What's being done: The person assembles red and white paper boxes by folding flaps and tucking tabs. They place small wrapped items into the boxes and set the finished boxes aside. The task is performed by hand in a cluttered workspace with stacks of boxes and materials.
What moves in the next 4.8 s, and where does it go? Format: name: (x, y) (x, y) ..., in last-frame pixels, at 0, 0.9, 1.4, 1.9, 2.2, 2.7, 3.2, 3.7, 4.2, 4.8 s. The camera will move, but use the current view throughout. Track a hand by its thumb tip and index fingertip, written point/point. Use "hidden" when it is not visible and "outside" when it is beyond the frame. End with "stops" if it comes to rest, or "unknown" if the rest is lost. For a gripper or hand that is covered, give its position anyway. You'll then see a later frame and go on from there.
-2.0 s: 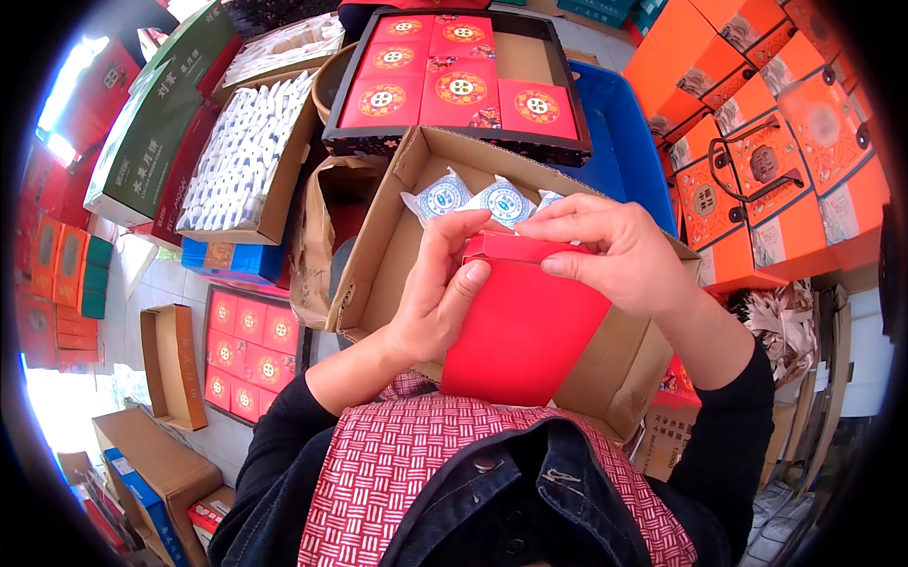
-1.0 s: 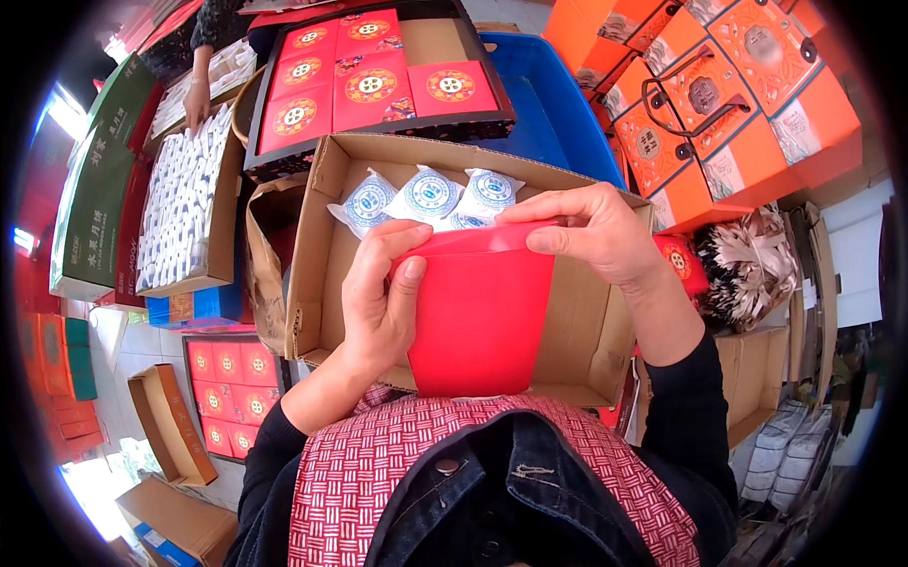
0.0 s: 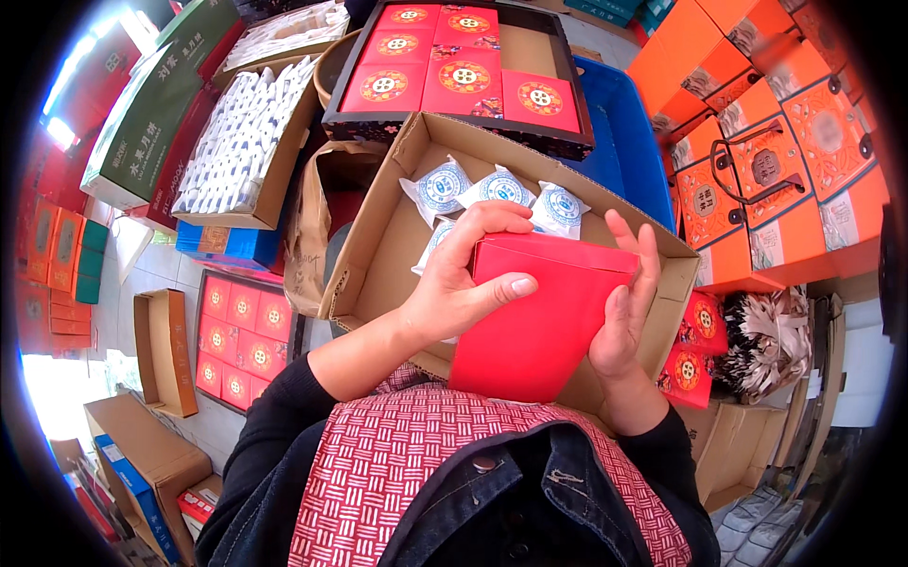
red printed gift box: (536, 315) (524, 319) (529, 321) (528, 319) (526, 322) (524, 328) (544, 284) (554, 176) (736, 354) (688, 372)
left hand: (536, 297)/(525, 222) (531, 283)/(519, 236) (537, 282)/(527, 237) (537, 280)/(524, 235) (546, 282)/(533, 231) (529, 258)/(527, 246) (471, 163)/(497, 193) (499, 217)/(506, 222) (454, 269)/(468, 251) (436, 277)/(442, 268)
right hand: (621, 287)/(628, 229) (612, 271)/(607, 250) (595, 255)/(592, 255) (589, 248)/(583, 247) (588, 248)/(563, 236) (585, 250)/(563, 241) (565, 255)/(565, 213) (568, 235)/(563, 213) (722, 392)/(731, 380) (689, 383)/(688, 407)

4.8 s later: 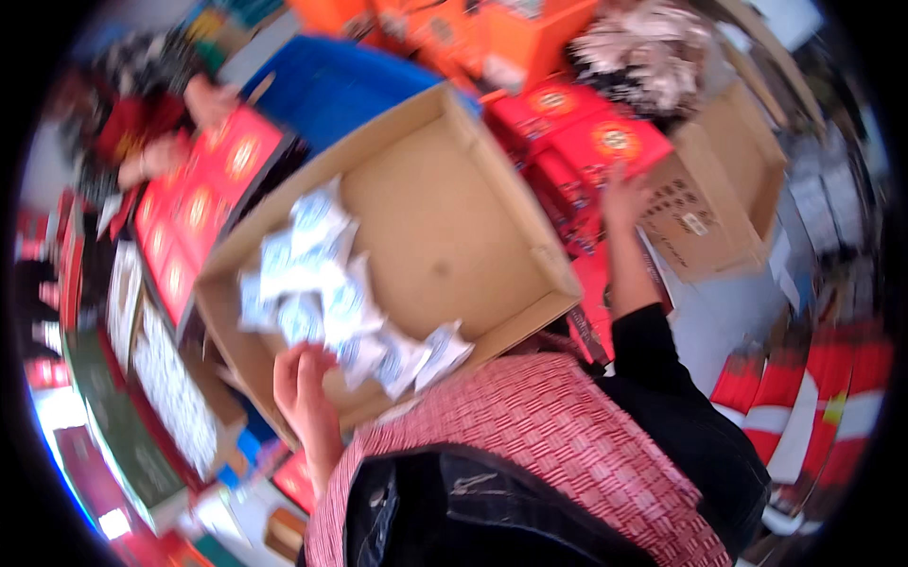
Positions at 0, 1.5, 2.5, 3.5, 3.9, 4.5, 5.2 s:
stack of flat red-and-white box blanks: hidden (311, 328) (300, 306) (273, 375) (207, 367) (57, 398) (332, 293)
left hand: (306, 357)/(305, 345) (297, 339)/(283, 336) (326, 333)/(308, 312) (266, 397)/(256, 387) (193, 394)/(179, 382) unknown
right hand: (617, 162)/(646, 175) (454, 198)/(433, 183) (463, 211)/(442, 196) (467, 218)/(447, 206) (462, 232)/(450, 225) (433, 281)/(418, 269) (388, 247)/(372, 225)

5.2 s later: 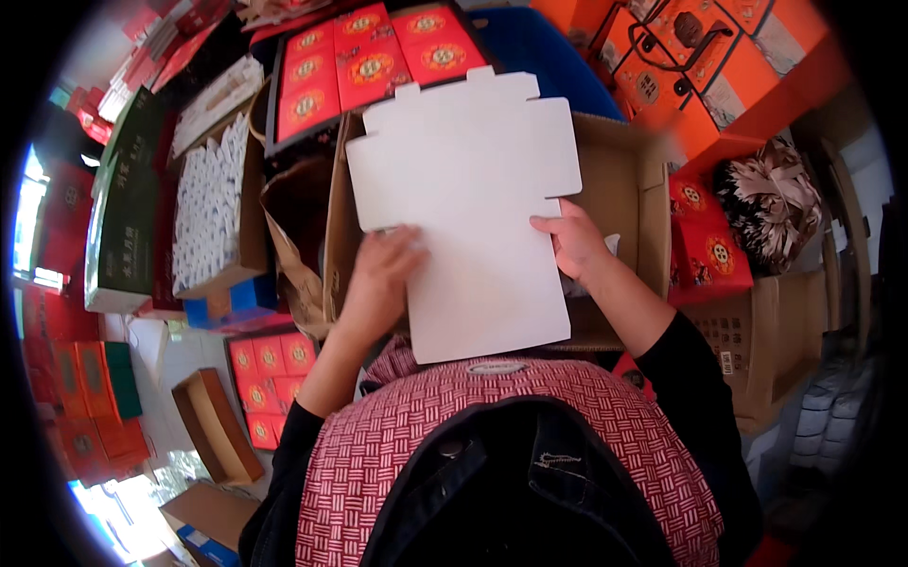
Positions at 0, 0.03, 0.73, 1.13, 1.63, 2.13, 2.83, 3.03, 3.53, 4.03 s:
stack of flat red-and-white box blanks: (471, 213) (471, 216) (461, 205) (458, 193) (464, 198) (464, 198) (469, 298) stops
single flat red-and-white box blank: hidden hidden hidden hidden hidden (465, 198) (439, 165) (460, 176) (470, 188) (465, 187)
left hand: (399, 265)/(415, 250) (392, 262)/(409, 245) (414, 272)/(420, 250) (446, 314)/(433, 276) (442, 320)/(453, 258) (433, 311)/(448, 267) (416, 256)/(422, 219) (427, 287)/(443, 252) (441, 298)/(437, 294) (446, 284)/(437, 283)
right hand: (533, 212)/(524, 188) (531, 217)/(525, 192) (523, 327)/(530, 289) (514, 302)/(507, 292) (506, 317)/(497, 280) (505, 307)/(499, 278) (536, 249)/(499, 209) (524, 271)/(501, 245) (507, 298)/(513, 290) (499, 280)/(508, 277)

